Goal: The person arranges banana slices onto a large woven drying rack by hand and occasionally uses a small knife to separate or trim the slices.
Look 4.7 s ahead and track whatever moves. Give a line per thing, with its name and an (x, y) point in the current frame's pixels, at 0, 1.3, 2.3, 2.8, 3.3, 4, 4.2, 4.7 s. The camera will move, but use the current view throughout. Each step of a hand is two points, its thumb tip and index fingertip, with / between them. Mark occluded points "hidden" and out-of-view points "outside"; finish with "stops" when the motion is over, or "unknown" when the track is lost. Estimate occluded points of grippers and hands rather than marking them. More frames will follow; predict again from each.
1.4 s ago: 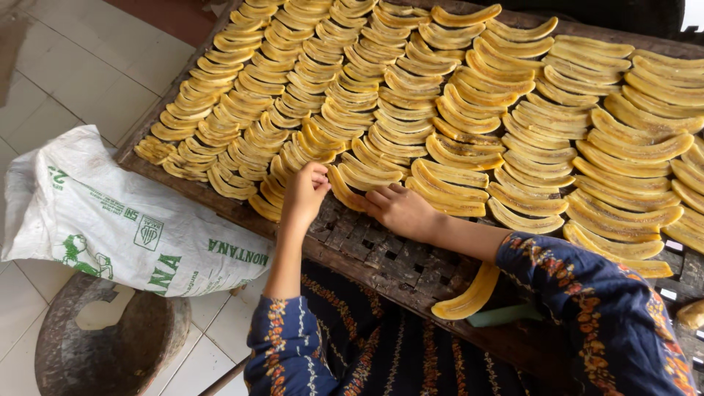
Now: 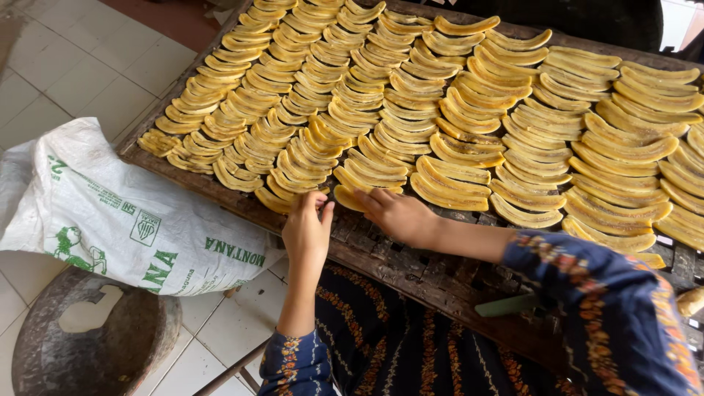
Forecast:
small knife with teal handle: (510, 306) (510, 306) (528, 291) (541, 280) (560, 269) (609, 239) stops
short peeled banana piece: (691, 301) outside (478, 205) (480, 186) (518, 196) (528, 213) (502, 217) (428, 201)
left hand: (331, 201)/(321, 200) (480, 236)/(471, 218) (467, 164)/(484, 161) (477, 180)/(483, 162) (509, 208)/(520, 191) (461, 162)/(444, 165) (453, 171)/(445, 165) (417, 152)/(416, 145)
right hand: (368, 220)/(358, 190) (700, 291)/(695, 267) (542, 322)/(528, 295) (563, 290)/(564, 274) (530, 230)/(529, 214) (544, 220)/(534, 214) (515, 234)/(508, 221) (441, 216)/(441, 206)

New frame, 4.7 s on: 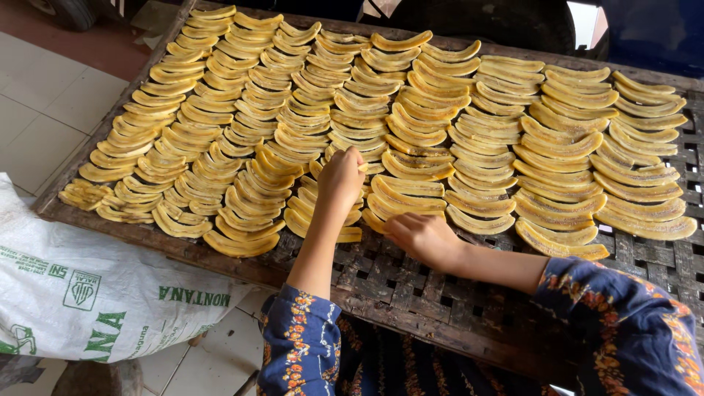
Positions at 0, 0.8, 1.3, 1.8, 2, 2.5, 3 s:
small knife with teal handle: (539, 258) (539, 258) (539, 258) (539, 258) (532, 255) (519, 250) (546, 248)
short banana slice: (362, 168) (399, 202) (414, 234) (419, 236) (429, 236) stops
left hand: (360, 171)/(357, 164) (410, 217)/(407, 203) (385, 225)/(380, 214) (400, 237)/(387, 228) (405, 241)/(391, 231) (411, 225)/(391, 216) (405, 200)/(390, 190)
right hand: (390, 236)/(389, 226) (420, 230)/(410, 200) (455, 249)/(426, 219) (459, 246)/(438, 211) (477, 256)/(474, 217) (541, 287)/(533, 248) (558, 281)/(561, 266)

